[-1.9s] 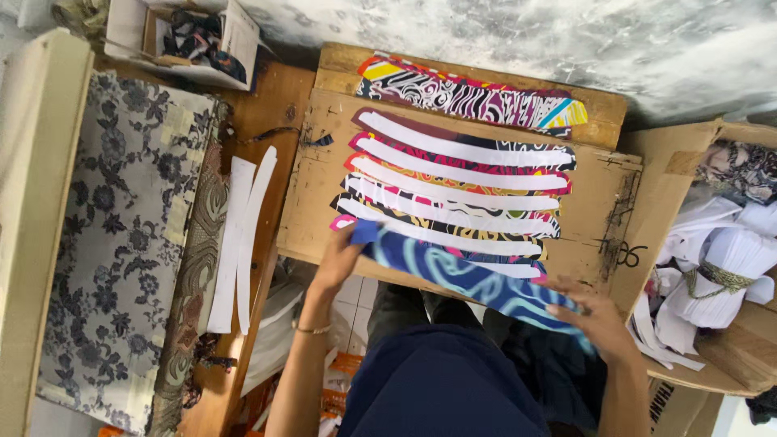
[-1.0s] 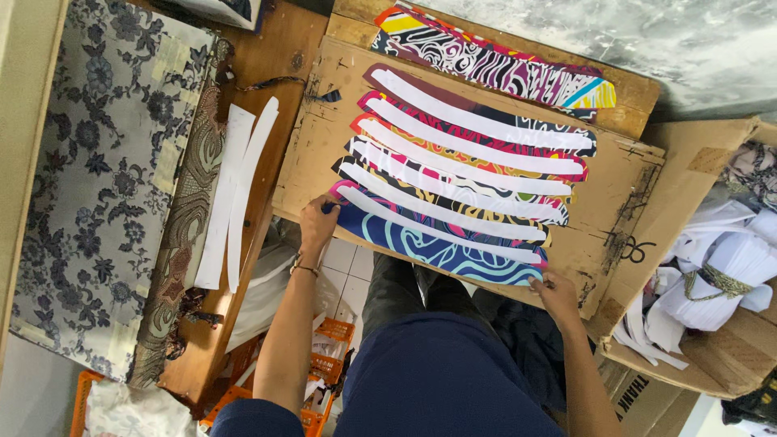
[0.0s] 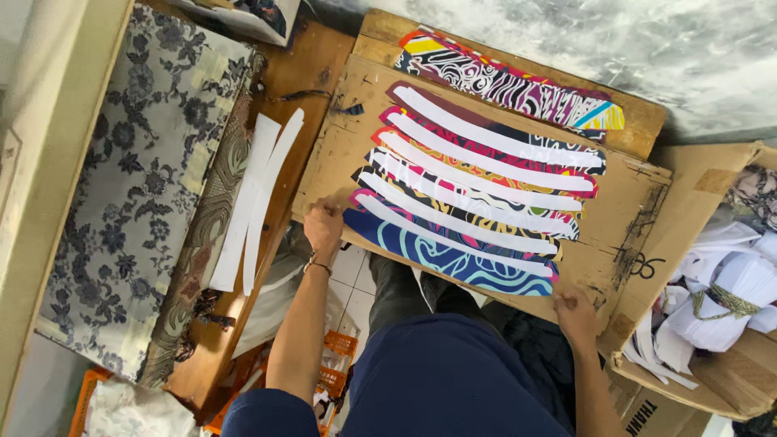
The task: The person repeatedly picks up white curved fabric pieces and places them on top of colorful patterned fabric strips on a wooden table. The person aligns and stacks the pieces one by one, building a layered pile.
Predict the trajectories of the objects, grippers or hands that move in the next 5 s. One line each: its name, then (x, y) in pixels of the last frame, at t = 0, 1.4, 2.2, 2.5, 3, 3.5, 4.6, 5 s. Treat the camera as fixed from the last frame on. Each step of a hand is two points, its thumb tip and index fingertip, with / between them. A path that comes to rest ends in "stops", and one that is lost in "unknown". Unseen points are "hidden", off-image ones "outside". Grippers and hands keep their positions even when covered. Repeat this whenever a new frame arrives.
white curved fabric piece: (259, 200) (260, 184) (299, 172) (321, 207) (437, 263) (439, 262) (445, 261) (445, 260)
left hand: (338, 206)/(333, 202) (284, 135)/(273, 127) (287, 172)/(280, 154) (266, 146)/(271, 144) (368, 226)/(364, 223) (367, 217)/(354, 210) (356, 214)/(350, 210) (356, 214)/(349, 211)
right hand: (555, 295)/(564, 293) (430, 351)/(431, 357) (264, 252)/(272, 237) (404, 274)/(402, 283) (524, 292)/(520, 293) (525, 289)/(523, 297) (539, 284)/(538, 290) (539, 283)/(537, 290)

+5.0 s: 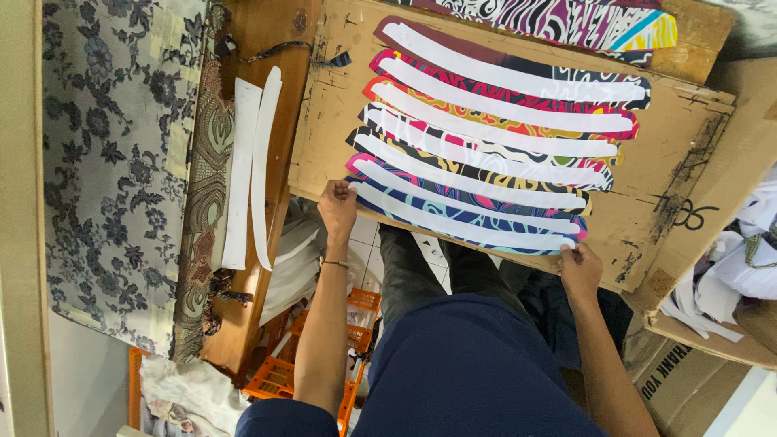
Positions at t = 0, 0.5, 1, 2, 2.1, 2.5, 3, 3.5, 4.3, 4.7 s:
left hand: (353, 188)/(347, 185) (360, 185)/(350, 181) (354, 186)/(345, 179) (361, 193)/(350, 188) (360, 194)/(348, 184) (368, 187)/(354, 178) (359, 196)/(356, 190) (362, 190)/(344, 183) (370, 190)/(352, 186) (374, 189)/(355, 181)

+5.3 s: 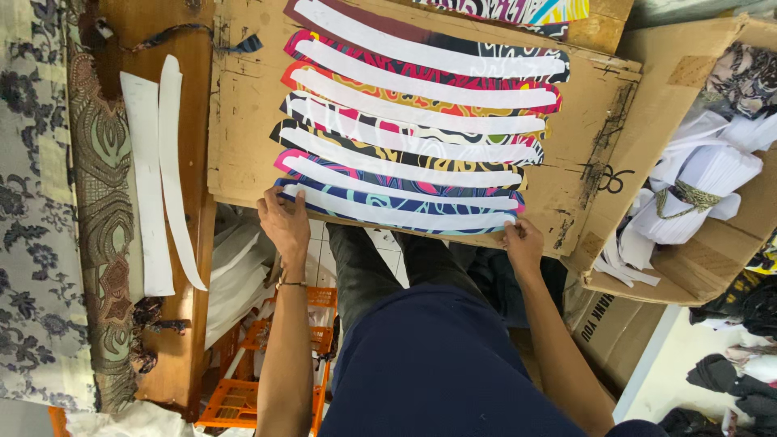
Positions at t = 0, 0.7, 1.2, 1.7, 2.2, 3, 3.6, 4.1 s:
left hand: (303, 194)/(282, 190) (297, 194)/(287, 194) (297, 197)/(292, 198) (291, 194)/(287, 196) (292, 186)/(288, 190) (364, 224)/(347, 211) (349, 219)/(327, 200) (254, 166)/(214, 156)
right hand: (507, 222)/(504, 229) (509, 224)/(509, 232) (508, 224)/(507, 232) (510, 224)/(509, 231) (513, 222)/(512, 228) (514, 249)/(521, 241) (530, 244)/(551, 227) (544, 236)/(586, 238)

